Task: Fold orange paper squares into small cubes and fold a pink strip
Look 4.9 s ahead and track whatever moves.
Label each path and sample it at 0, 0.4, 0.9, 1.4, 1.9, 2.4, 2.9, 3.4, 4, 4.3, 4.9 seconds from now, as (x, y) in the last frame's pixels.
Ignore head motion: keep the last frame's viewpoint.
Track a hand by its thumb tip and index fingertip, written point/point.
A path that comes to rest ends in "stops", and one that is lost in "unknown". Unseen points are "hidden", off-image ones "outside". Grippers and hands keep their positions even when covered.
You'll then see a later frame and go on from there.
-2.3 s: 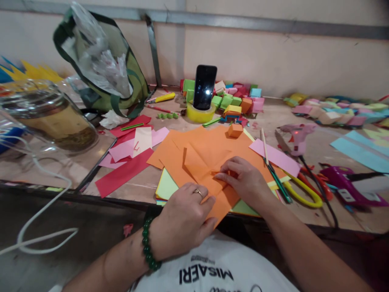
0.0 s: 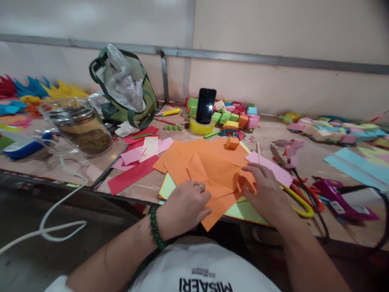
left hand: (210, 207)/(204, 205) (196, 185)/(200, 188) (199, 198)/(204, 194) (197, 198)/(203, 191) (196, 198)/(206, 191) (196, 200)/(204, 197) (201, 199)/(203, 201) (201, 200)/(204, 199) (202, 200)/(203, 200) (204, 202)/(205, 202) (210, 205)/(208, 202)
right hand: (248, 182)/(242, 169) (236, 189)/(230, 191) (225, 201)/(213, 197) (219, 182)/(222, 186) (218, 182)/(222, 186) (217, 182)/(223, 185) (213, 189)/(221, 171) (216, 185)/(228, 169) (226, 185)/(236, 164) (236, 179)/(244, 164) (235, 180)/(233, 169)

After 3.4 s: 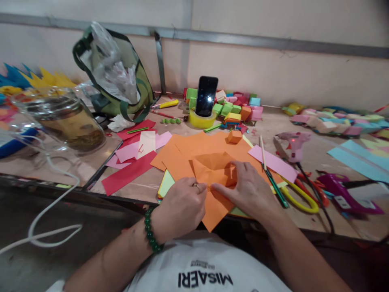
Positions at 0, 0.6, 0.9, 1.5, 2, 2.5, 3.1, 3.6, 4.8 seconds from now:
orange paper square with folds: (215, 171) (214, 170) (215, 171) (216, 171) (216, 171) (219, 171) (211, 181) (209, 175) (207, 176)
left hand: (204, 199)/(206, 198) (204, 199)/(205, 198) (206, 201)/(207, 201) (213, 205)/(211, 200) (214, 201)/(212, 195) (208, 186)/(209, 192) (195, 194)/(205, 187) (200, 203)/(206, 197) (201, 204)/(209, 196)
right hand: (218, 183)/(231, 165) (229, 181)/(239, 159) (240, 176)/(248, 159) (239, 177)/(237, 165) (245, 181)/(240, 164) (251, 184)/(231, 173) (231, 199)/(213, 197) (219, 179)/(223, 181) (215, 173)/(219, 177)

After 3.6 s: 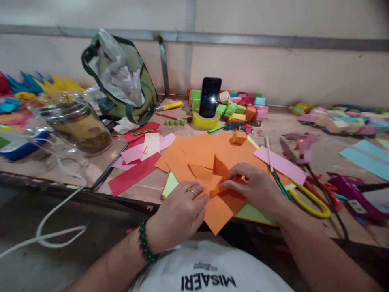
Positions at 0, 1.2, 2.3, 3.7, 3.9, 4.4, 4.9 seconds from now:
left hand: (204, 205)/(210, 199) (205, 206)/(213, 199) (206, 206)/(208, 208) (215, 202)/(218, 199) (222, 207)/(220, 199) (226, 216)/(218, 202) (218, 213)/(212, 209)
right hand: (224, 181)/(227, 183) (219, 175)/(223, 179) (224, 180)/(234, 161) (252, 188)/(238, 184) (245, 191)/(232, 185) (243, 194)/(229, 189) (243, 193)/(230, 187)

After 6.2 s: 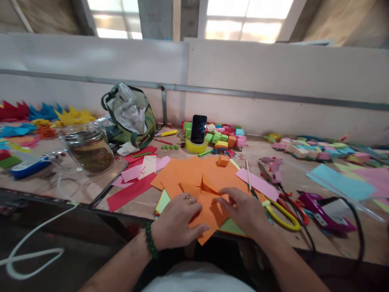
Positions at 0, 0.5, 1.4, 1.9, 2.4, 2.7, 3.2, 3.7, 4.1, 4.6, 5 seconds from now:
orange paper square with folds: (202, 191) (202, 187) (218, 165) (208, 172) (211, 168) (216, 164) (215, 163) (216, 164) (212, 166) stops
left hand: (209, 228)/(197, 221) (197, 183)/(192, 179) (213, 163)/(214, 166) (208, 166)/(212, 164) (205, 159)/(210, 164) (208, 167)/(209, 151) (210, 166)/(211, 167) (211, 166)/(206, 154) (210, 167)/(210, 167) (210, 169)/(209, 169) (210, 168)/(209, 171)
right hand: (220, 199)/(221, 200) (218, 199)/(214, 201) (223, 172)/(225, 160) (227, 181)/(217, 164) (219, 180)/(215, 178) (224, 171)/(222, 170) (223, 169)/(225, 169) (221, 169)/(221, 164) (220, 169)/(218, 172) stops

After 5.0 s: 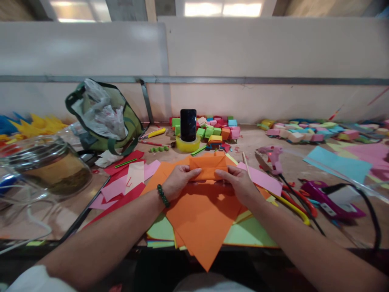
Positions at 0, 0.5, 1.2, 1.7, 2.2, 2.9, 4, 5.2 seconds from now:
orange paper square with folds: (208, 168) (209, 169) (210, 171) (209, 171) (207, 171) (210, 175) stops
left hand: (205, 170)/(205, 172) (206, 172)/(205, 172) (206, 171)/(205, 175) (202, 170)/(203, 171) (192, 162)/(201, 173) (203, 169)/(201, 173) (194, 172)/(199, 172) (198, 173)/(200, 172)
right hand: (216, 172)/(215, 173) (215, 173)/(214, 172) (214, 176)/(212, 173) (219, 177)/(213, 170) (227, 185)/(213, 173) (228, 186)/(212, 175) (221, 181)/(211, 174) (217, 179)/(205, 172)

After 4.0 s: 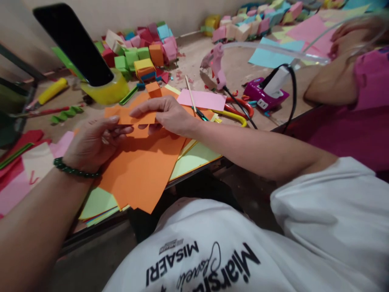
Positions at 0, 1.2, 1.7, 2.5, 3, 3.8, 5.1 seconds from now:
orange paper square with folds: (137, 118) (138, 122) (139, 122) (138, 121) (132, 123) (135, 118) (125, 115)
left hand: (119, 123)/(121, 120) (121, 122)/(120, 120) (120, 122)/(115, 123) (120, 122)/(118, 121) (116, 121)/(117, 118) (118, 118)/(127, 124) (111, 111)/(125, 119)
right hand: (153, 120)/(132, 115) (149, 120)/(130, 117) (153, 120)/(132, 118) (152, 121)/(134, 119) (155, 124)/(133, 120) (159, 124)/(140, 119) (130, 131)/(131, 121)

